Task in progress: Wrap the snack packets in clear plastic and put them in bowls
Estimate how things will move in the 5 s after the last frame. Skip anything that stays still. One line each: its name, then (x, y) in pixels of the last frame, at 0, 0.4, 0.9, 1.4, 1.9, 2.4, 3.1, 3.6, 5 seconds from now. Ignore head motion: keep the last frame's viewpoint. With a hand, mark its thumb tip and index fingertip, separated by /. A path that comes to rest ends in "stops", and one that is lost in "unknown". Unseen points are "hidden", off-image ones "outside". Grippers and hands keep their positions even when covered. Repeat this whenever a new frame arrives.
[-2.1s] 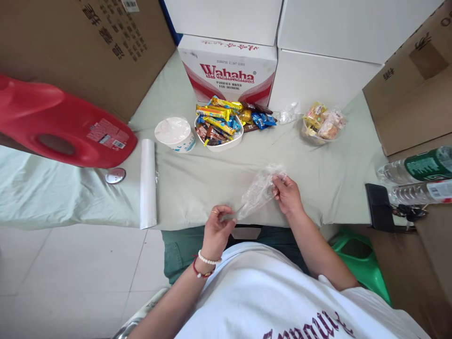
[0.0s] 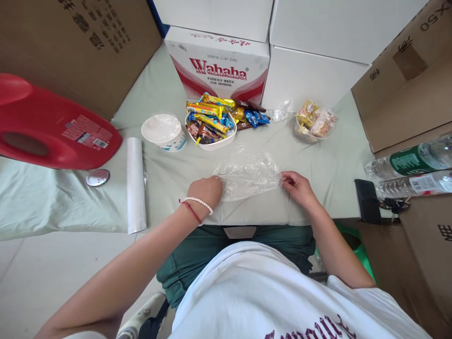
clear plastic wrap sheet: (249, 177) (249, 179) (250, 186) (252, 196) (257, 193) (257, 192) (248, 192) stops
blue snack packet: (256, 118) (256, 118) (256, 118) (256, 118) (256, 118) (256, 118) (254, 119) (249, 114) (238, 187)
left hand: (220, 186)/(217, 187) (227, 186)/(240, 178) (228, 200)/(225, 186) (216, 187)/(211, 172) (243, 190)/(249, 195) (234, 182)/(235, 166) (233, 186)/(233, 169) (234, 186)/(234, 170) (224, 184)/(216, 170)
right hand: (282, 182)/(280, 177) (257, 195)/(250, 188) (293, 207)/(286, 205) (236, 207)/(223, 197) (237, 204)/(234, 203) (252, 227)/(239, 219) (258, 117)/(268, 117) (248, 126)/(253, 119) (242, 195)/(234, 178)

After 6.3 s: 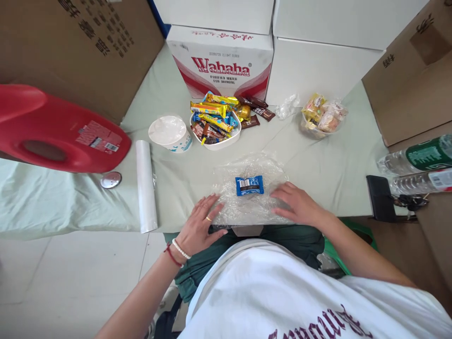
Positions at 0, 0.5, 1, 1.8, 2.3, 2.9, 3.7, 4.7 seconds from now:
clear plastic wrap sheet: (249, 191) (249, 180) (247, 178) (247, 184) (246, 184) (252, 183) (243, 180) (345, 90)
blue snack packet: (249, 186) (249, 186) (249, 186) (240, 185) (239, 184) (245, 182) (241, 179) (346, 87)
left hand: (223, 224)/(226, 205) (215, 189)/(216, 190) (228, 208)/(235, 198) (231, 194)/(235, 195) unknown
right hand: (271, 209)/(267, 196) (283, 190)/(277, 191) (251, 161)/(250, 141) (253, 192)/(237, 191) (246, 192)/(234, 191) (250, 194)/(239, 194) (253, 176)/(246, 176) (359, 78)/(347, 78)

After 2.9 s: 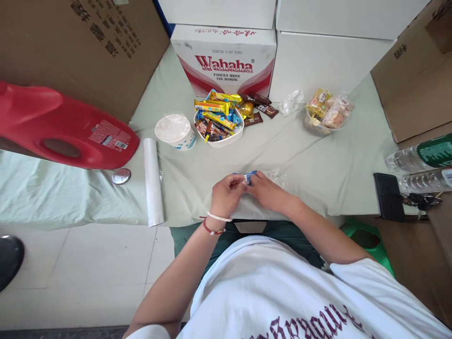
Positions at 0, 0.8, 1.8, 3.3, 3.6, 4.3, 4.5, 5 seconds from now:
clear plastic wrap sheet: (254, 180) (246, 177) (351, 84) (382, 103) (385, 79) hidden hidden hidden
blue snack packet: (247, 179) (244, 176) (352, 82) (385, 97) (386, 73) (388, 56) stops
small bowl of wrapped snacks: (328, 112) (328, 112) (328, 112) (369, 111) (372, 90) (378, 74) stops
crumpled clear plastic wrap sheet: (292, 103) (292, 103) (292, 103) (292, 103) (292, 103) (283, 105) (280, 106) (267, 177)
left hand: (242, 183)/(242, 180) (252, 196)/(257, 186) (228, 198)/(232, 194) (227, 197)/(231, 195) (226, 197)/(230, 194) (227, 197)/(231, 193) (227, 196)/(229, 192) (263, 175)/(258, 176)
right hand: (253, 191)/(242, 191) (255, 174)/(249, 173) (366, 72)/(353, 72) (359, 126)/(355, 128) (363, 97)/(357, 105) unknown

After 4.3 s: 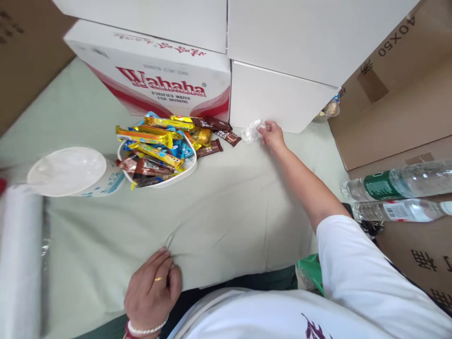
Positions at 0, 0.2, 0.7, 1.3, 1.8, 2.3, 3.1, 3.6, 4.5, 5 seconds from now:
crumpled clear plastic wrap sheet: (245, 139) (241, 141) (228, 232) (230, 253) (212, 239) (227, 234) (229, 238) (246, 242) (221, 223) (217, 218)
left hand: (173, 262)/(178, 260) (170, 267)/(174, 262) (221, 236)/(216, 230) (211, 248)/(204, 243) (177, 247)/(168, 253) (184, 258)/(177, 255) (201, 235)/(205, 235) unknown

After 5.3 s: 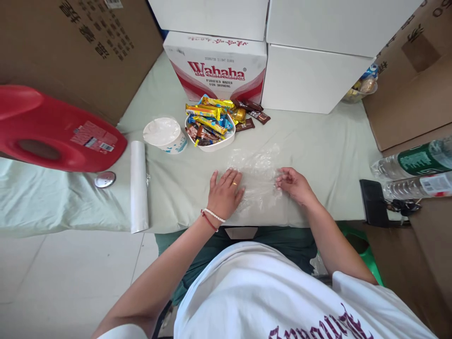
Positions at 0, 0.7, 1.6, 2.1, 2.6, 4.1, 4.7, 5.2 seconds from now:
crumpled clear plastic wrap sheet: (256, 179) (265, 181) (266, 188) (266, 186) (264, 190) stops
white square bowl: (210, 132) (210, 132) (210, 132) (210, 132) (210, 132) (337, 121) (337, 136) (337, 136)
small yellow and grey snack packet: hidden hidden hidden hidden hidden (294, 123) (294, 122) (247, 133)
left hand: (241, 189)/(243, 176) (251, 180)/(247, 180) (257, 170)/(250, 169) (240, 171)/(239, 164) (247, 189)/(245, 172) (247, 192)/(243, 174) (243, 195)/(240, 177) (243, 194)/(240, 176)
right hand: (278, 184)/(279, 172) (283, 195)/(276, 179) (282, 201)/(277, 182) (280, 199)/(275, 177) (271, 157)/(266, 153) (347, 133)/(349, 135) (289, 122)/(297, 123) (249, 139)/(245, 130)

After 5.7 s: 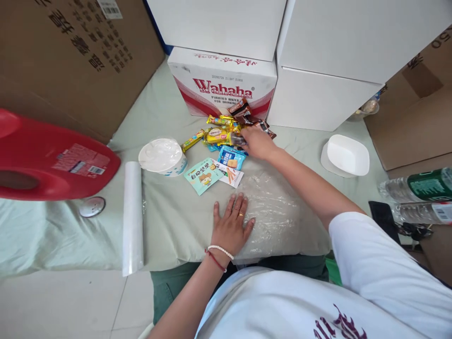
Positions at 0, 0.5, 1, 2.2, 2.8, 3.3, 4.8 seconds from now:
crumpled clear plastic wrap sheet: (270, 215) (270, 215) (270, 215) (270, 215) (271, 212) (275, 202) (268, 197)
small yellow and grey snack packet: (240, 142) (285, 188) (276, 205) (266, 208) (270, 227) stops
yellow snack stick packets: (233, 140) (271, 184) (261, 201) (261, 202) (268, 200) stops
left hand: (253, 219)/(248, 199) (253, 219)/(247, 198) (248, 218)/(247, 199) (249, 218)/(247, 197) (237, 241)/(248, 222) (246, 224)/(249, 214) (244, 191)/(242, 190)
right hand: (243, 145)/(241, 138) (279, 193)/(278, 188) (278, 209)/(270, 196) (265, 214)/(262, 196) (298, 259)/(293, 237) (302, 218)/(290, 215) (251, 173)/(255, 182)

